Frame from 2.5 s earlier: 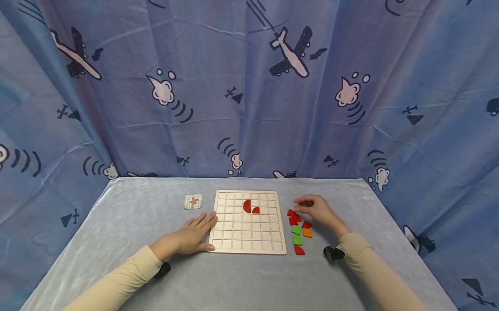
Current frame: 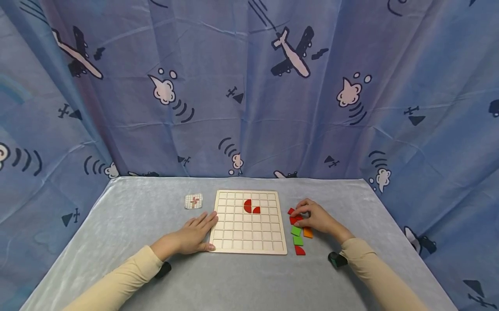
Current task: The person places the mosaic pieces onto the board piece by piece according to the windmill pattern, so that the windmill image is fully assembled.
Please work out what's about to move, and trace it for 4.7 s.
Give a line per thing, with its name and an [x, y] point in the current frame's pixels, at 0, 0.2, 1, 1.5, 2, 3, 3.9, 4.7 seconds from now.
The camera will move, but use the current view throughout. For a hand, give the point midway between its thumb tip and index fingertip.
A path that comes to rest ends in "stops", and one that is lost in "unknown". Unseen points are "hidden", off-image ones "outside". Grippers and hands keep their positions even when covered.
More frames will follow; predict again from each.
red quarter-circle mosaic piece: [295, 219] [295, 219] [291, 216] [279, 209] [266, 210] stops
right hand: [300, 220] [300, 220] [297, 216] [286, 210] [273, 210] stops

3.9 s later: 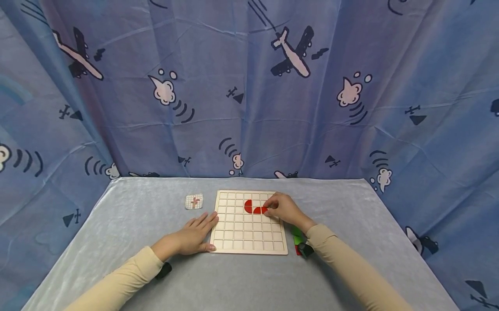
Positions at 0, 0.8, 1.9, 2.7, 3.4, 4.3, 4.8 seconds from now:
right hand: [272, 210] [272, 210] [288, 204] [300, 214] [308, 214] [302, 209] [302, 208]

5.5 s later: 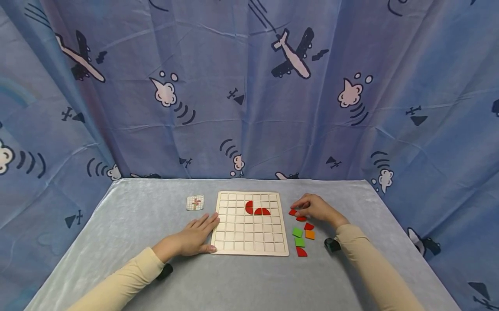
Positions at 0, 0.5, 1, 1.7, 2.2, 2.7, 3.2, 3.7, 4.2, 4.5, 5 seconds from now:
red quarter-circle mosaic piece: [292, 213] [292, 211] [291, 209] [280, 211] [268, 212] [253, 215] [244, 217] stops
right hand: [301, 210] [301, 210] [299, 210] [289, 212] [276, 213] [262, 217] [253, 219] stops

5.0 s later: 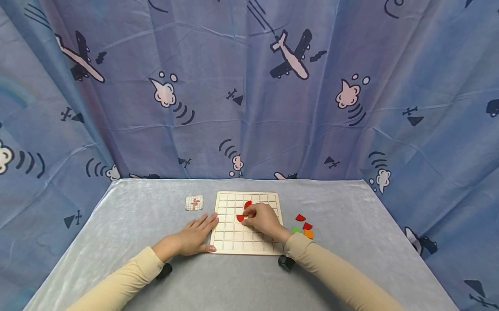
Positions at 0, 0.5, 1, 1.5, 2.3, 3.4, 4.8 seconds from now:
right hand: [251, 219] [251, 218] [251, 218] [250, 218] [250, 217] [254, 216] [313, 218]

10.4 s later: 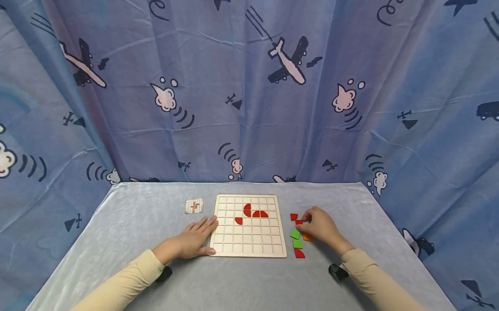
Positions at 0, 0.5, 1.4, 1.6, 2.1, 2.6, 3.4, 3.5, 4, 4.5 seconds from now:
red quarter-circle mosaic piece: [299, 223] [293, 219] [264, 217] [257, 217] [249, 219] stops
right hand: [309, 224] [302, 221] [273, 219] [266, 220] [258, 221] stops

